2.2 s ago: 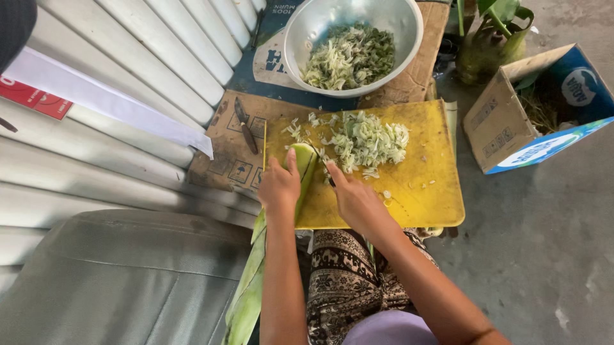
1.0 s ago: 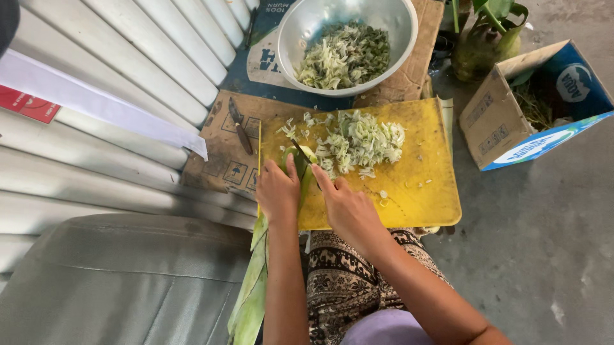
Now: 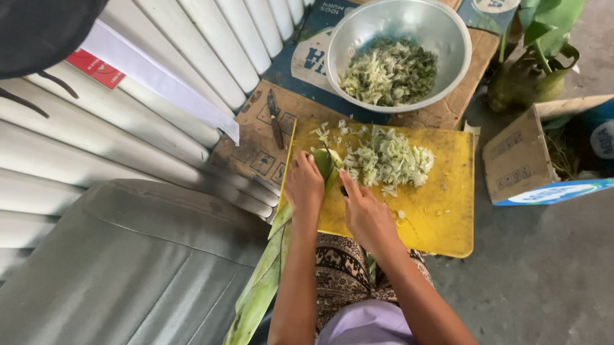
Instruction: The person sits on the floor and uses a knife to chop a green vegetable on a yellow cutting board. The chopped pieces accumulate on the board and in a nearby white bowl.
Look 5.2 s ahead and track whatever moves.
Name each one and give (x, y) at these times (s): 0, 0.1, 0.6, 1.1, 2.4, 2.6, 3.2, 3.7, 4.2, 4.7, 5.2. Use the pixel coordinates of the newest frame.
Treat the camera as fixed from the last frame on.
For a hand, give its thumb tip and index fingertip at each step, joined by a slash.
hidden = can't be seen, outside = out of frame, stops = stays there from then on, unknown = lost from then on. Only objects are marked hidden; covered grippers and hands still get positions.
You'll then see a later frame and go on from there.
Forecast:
red-handled knife: (338, 171) (337, 167) (354, 158) (367, 172) (371, 173) (370, 173) (353, 170) (355, 168) (367, 171) (367, 162) (368, 175)
long green vegetable stalk: (276, 245) (278, 244) (279, 232) (277, 233) (280, 237) (279, 234) (279, 235) (278, 235) (278, 233) stops
left hand: (311, 155)/(306, 156) (311, 155)/(308, 159) (321, 146)/(315, 153) (341, 152)/(314, 153) (342, 157)/(314, 154) (338, 153)/(312, 152) (339, 154)/(314, 156) (341, 154)/(314, 157) (336, 154)/(316, 156) (339, 159)/(324, 156) (334, 156)/(318, 155)
right hand: (346, 198)/(343, 169) (348, 194)/(344, 165) (360, 184)/(362, 155) (372, 195)/(376, 175) (372, 196)/(383, 183) (372, 201)/(381, 185) (356, 210)/(358, 172) (359, 201)/(361, 171) (373, 193)/(375, 169) (369, 172)/(370, 162) (381, 191)/(376, 176)

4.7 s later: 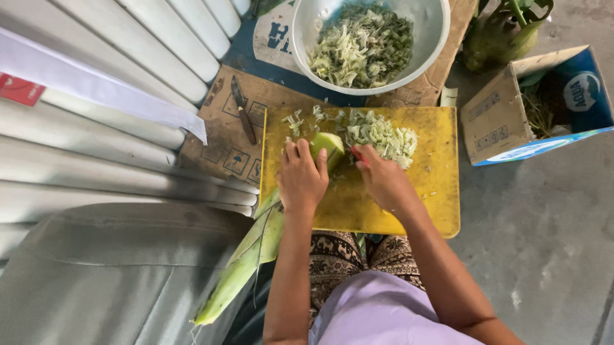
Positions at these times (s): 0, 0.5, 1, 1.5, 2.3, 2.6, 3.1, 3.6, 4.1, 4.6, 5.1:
red-handled knife: (352, 150) (355, 165) (348, 152) (339, 145) (352, 162) (354, 160) (347, 167) (339, 153) (342, 158) (344, 162) (347, 158)
left hand: (322, 150)/(305, 148) (316, 147)/(299, 145) (316, 145)/(300, 148) (317, 145)/(298, 145) (313, 143)/(295, 145) (312, 143)/(292, 142) (310, 143)/(295, 150) stops
right hand: (356, 162)/(356, 149) (370, 182)/(364, 165) (358, 162)/(354, 150) (347, 156)/(346, 147) (361, 178)/(361, 171) (365, 179)/(363, 168) (358, 192)/(355, 182) (349, 187)/(346, 155) (356, 198)/(348, 161) (356, 196)/(351, 163) (351, 184)/(359, 158)

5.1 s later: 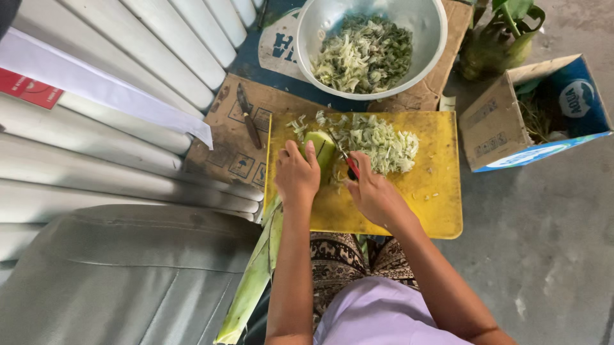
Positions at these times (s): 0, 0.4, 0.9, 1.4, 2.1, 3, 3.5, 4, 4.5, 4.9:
left hand: (310, 144)/(295, 149) (313, 144)/(295, 147) (316, 146)/(293, 146) (322, 146)/(300, 149) (323, 147)/(303, 154) (315, 142)/(294, 146) (317, 143)/(293, 146) (314, 144)/(290, 144) (312, 143)/(289, 141) (315, 139)/(289, 141)
right hand: (351, 183)/(358, 158) (350, 188)/(351, 168) (359, 181)/(359, 164) (354, 171)/(353, 156) (350, 175)/(351, 157) (353, 179)/(355, 168) (346, 163)/(344, 155) (350, 172)/(347, 157) (347, 188)/(351, 171) (351, 174)/(350, 171)

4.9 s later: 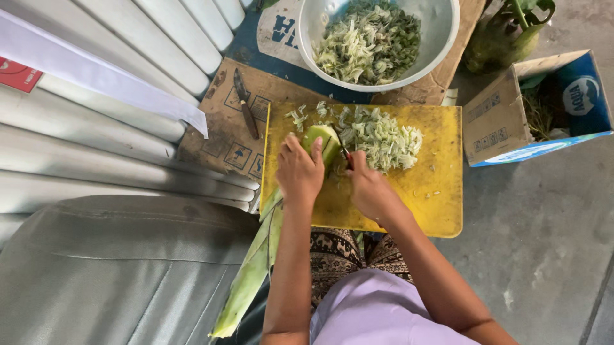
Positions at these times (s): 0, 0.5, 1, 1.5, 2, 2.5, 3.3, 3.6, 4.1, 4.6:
red-handled knife: (346, 155) (341, 162) (356, 158) (335, 142) (333, 147) (338, 157) (339, 142) (352, 162) (345, 144) (341, 154)
left hand: (319, 135)/(292, 136) (325, 141)/(294, 143) (315, 137)/(292, 141) (313, 133)/(294, 143) (312, 134)/(289, 141) (311, 133)/(288, 138) (311, 141)/(288, 141) (313, 141)/(299, 150) (311, 142)/(295, 145) (313, 142)/(294, 145)
right hand: (355, 172)/(354, 169) (344, 184)/(348, 162) (360, 181)/(364, 163) (345, 165)/(336, 149) (342, 171)/(338, 163) (346, 183)/(345, 166) (346, 155)/(346, 147) (360, 187)/(362, 171) (351, 162)/(352, 150) (345, 175)/(346, 158)

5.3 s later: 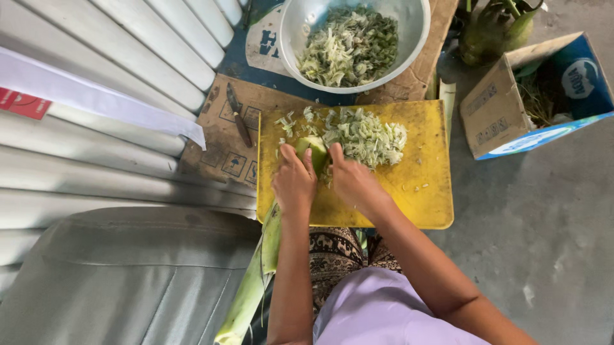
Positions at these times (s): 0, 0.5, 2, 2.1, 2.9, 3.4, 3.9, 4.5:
red-handled knife: (329, 149) (338, 152) (326, 149) (332, 155) (336, 163) (336, 156) (318, 156) (319, 153)
left hand: (308, 149)/(292, 153) (318, 165)/(290, 148) (318, 175)/(282, 148) (317, 181)/(284, 147) (310, 176)/(282, 154) (311, 169)/(280, 151) (306, 167)/(277, 153) (307, 159)/(276, 150)
right hand: (341, 164)/(334, 161) (351, 175)/(345, 156) (338, 171)/(329, 155) (344, 177)/(340, 163) (340, 181)/(343, 165) (341, 175)/(343, 161) (326, 177)/(324, 164) (327, 177)/(325, 167)

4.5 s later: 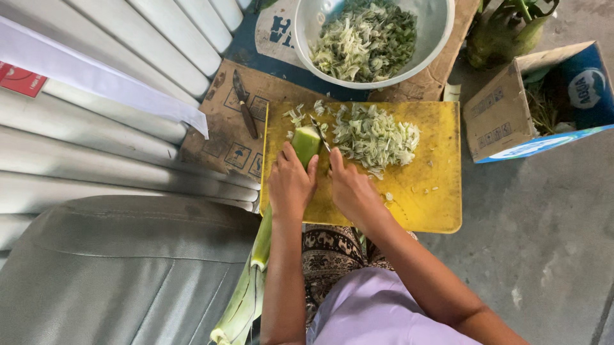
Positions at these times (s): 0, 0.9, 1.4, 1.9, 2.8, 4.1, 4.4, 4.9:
red-handled knife: (329, 149) (346, 165) (330, 145) (332, 148) (336, 147) (343, 144) (347, 165) (335, 148)
left hand: (316, 155)/(284, 145) (320, 163)/(293, 149) (319, 162)/(292, 149) (322, 162)/(292, 147) (325, 162)/(294, 146) (327, 166)/(298, 148) (315, 156)/(285, 145) (318, 157)/(287, 144)
right hand: (336, 174)/(334, 165) (354, 187)/(356, 174) (343, 168)/(335, 156) (343, 173)/(341, 162) (343, 168)/(343, 157) (349, 156)/(351, 146) (358, 187)/(358, 172) (344, 173)/(342, 162)

